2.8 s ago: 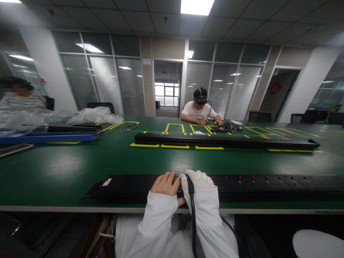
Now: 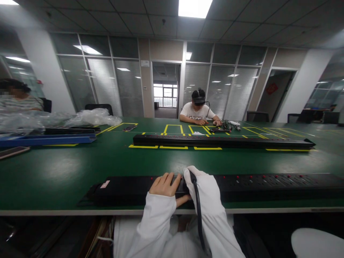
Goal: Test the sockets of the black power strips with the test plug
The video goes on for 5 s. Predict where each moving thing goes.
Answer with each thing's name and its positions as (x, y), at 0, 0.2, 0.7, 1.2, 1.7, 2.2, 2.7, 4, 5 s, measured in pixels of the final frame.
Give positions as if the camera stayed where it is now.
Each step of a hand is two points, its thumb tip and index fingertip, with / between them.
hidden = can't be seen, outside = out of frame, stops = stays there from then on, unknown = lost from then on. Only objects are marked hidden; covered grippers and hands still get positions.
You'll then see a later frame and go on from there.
black test plug with cable: (190, 181) (193, 186) (215, 180) (207, 179) (202, 184) (196, 183) (190, 185) stops
long black power strip: (220, 188) (220, 188) (220, 188) (220, 188) (221, 189) (214, 189) (207, 191) stops
left hand: (186, 191)/(180, 174) (186, 192)/(181, 174) (190, 195)/(181, 174) (193, 195)/(183, 170) (197, 195)/(193, 173) (189, 194)/(186, 173) (183, 194)/(181, 174) stops
right hand: (186, 173)/(186, 177) (190, 180)/(188, 172) (216, 174)/(211, 169) (201, 172)/(201, 173) (198, 179)/(202, 174) (192, 178)/(191, 174) (186, 177)/(186, 177) stops

